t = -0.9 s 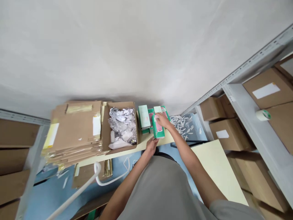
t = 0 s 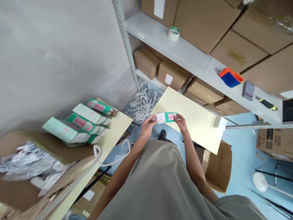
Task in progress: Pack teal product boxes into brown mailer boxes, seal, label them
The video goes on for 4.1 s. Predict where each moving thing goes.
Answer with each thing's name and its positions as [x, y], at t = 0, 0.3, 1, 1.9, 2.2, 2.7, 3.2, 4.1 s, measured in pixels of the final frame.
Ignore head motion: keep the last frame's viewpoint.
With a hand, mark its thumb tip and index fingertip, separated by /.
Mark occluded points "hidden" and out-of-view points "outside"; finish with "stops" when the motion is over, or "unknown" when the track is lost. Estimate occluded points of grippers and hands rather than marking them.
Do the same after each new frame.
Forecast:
teal product box: [165, 117] [187, 114] [197, 114] [192, 111] [191, 109] [198, 104] stops
left hand: [159, 121]/[155, 114] [180, 115]/[176, 111] [197, 109]/[193, 105] [195, 99]/[191, 100] [194, 97]/[190, 98] [197, 110]/[194, 107] [194, 115]/[187, 105] [195, 117]/[188, 111]
right hand: [175, 116]/[175, 114] [194, 116]/[193, 114] [195, 123]/[200, 117] [198, 118]/[191, 117] [191, 119]/[193, 113] [205, 113]/[197, 114] [203, 104]/[205, 98] [206, 99]/[203, 98]

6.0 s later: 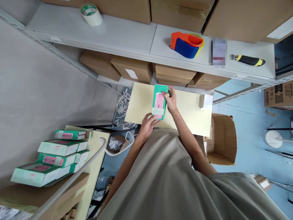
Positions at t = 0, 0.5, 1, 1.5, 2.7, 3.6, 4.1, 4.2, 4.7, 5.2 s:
teal product box: [160, 102] [158, 102] [160, 103] [158, 103] [159, 102] [156, 113] [171, 106] [172, 112] [190, 145] [206, 142]

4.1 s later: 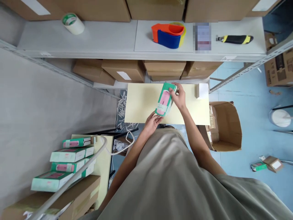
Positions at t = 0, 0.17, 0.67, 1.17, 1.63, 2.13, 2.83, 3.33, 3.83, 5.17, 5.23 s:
teal product box: [166, 100] [168, 106] [191, 136] [208, 130] [183, 109] [138, 98] [133, 94] stops
left hand: [159, 114]/[157, 111] [165, 114]/[161, 113] [196, 138]/[193, 128] [216, 132]/[213, 126] [185, 113]/[179, 114] [137, 104]/[133, 105] [113, 111]/[116, 113] [81, 177]/[90, 172] outside outside outside
right hand: [169, 89]/[170, 85] [175, 93]/[171, 100] [196, 134]/[187, 137] [216, 124]/[211, 124] [190, 102]/[189, 99] [135, 105]/[137, 98] [122, 115]/[125, 113] [96, 149]/[99, 146] outside/[66, 219] outside outside

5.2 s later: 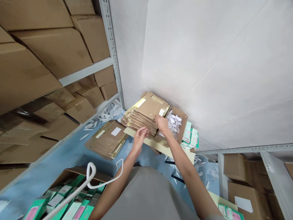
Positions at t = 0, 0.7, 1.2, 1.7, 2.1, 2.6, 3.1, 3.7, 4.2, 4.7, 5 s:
brown mailer box: [151, 106] [149, 114] [210, 177] outside outside outside outside outside outside outside outside
left hand: [147, 129]/[145, 128] [141, 127]/[139, 124] [194, 167]/[192, 161] outside outside outside outside outside outside outside outside
right hand: [154, 119]/[155, 119] [163, 130]/[164, 124] [228, 211]/[230, 207] outside outside outside outside outside outside unknown

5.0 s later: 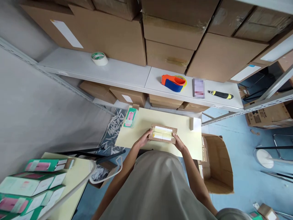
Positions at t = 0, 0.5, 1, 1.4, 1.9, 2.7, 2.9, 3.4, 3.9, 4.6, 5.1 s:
brown mailer box: [163, 134] [161, 133] [157, 127] [157, 127] [157, 127] [157, 127] [157, 127] [157, 127] [154, 128] [163, 129] [166, 130]
orange and blue tape dispenser: [174, 83] [174, 83] [171, 82] [171, 99] [165, 131] [164, 139] [172, 135] [166, 129] [165, 129] [186, 131] [186, 132]
left hand: [152, 130]/[156, 131] [154, 127]/[150, 126] [164, 94]/[165, 90] [161, 117]/[161, 112] [159, 134]/[159, 132] [155, 131]/[153, 133] [147, 128]/[147, 130] [147, 126]/[146, 128] [152, 127]/[151, 127] [157, 124]/[159, 122] [157, 124]/[158, 122]
right hand: [173, 133]/[168, 131] [169, 129]/[171, 129] [169, 86]/[172, 81] [167, 106]/[170, 103] [162, 137]/[162, 133] [164, 141]/[169, 143] [169, 137]/[175, 140] [163, 131]/[171, 132] [161, 131]/[170, 133] [180, 133]/[190, 135] [184, 133]/[188, 132]

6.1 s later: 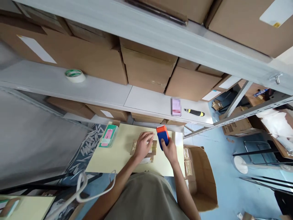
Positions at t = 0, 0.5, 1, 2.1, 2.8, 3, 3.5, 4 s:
brown mailer box: [147, 153] [147, 153] [147, 153] [145, 145] [150, 143] [149, 151] [149, 154] [149, 150]
orange and blue tape dispenser: [163, 136] [144, 98] [145, 100] stops
left hand: [151, 137]/[155, 135] [142, 111]/[139, 98] unknown
right hand: [162, 139]/[164, 142] [141, 104]/[146, 100] [144, 110]/[144, 101] [149, 153]/[153, 149] [161, 156]/[159, 152] [165, 161]/[161, 159] [165, 155]/[164, 154] [164, 148]/[163, 148]

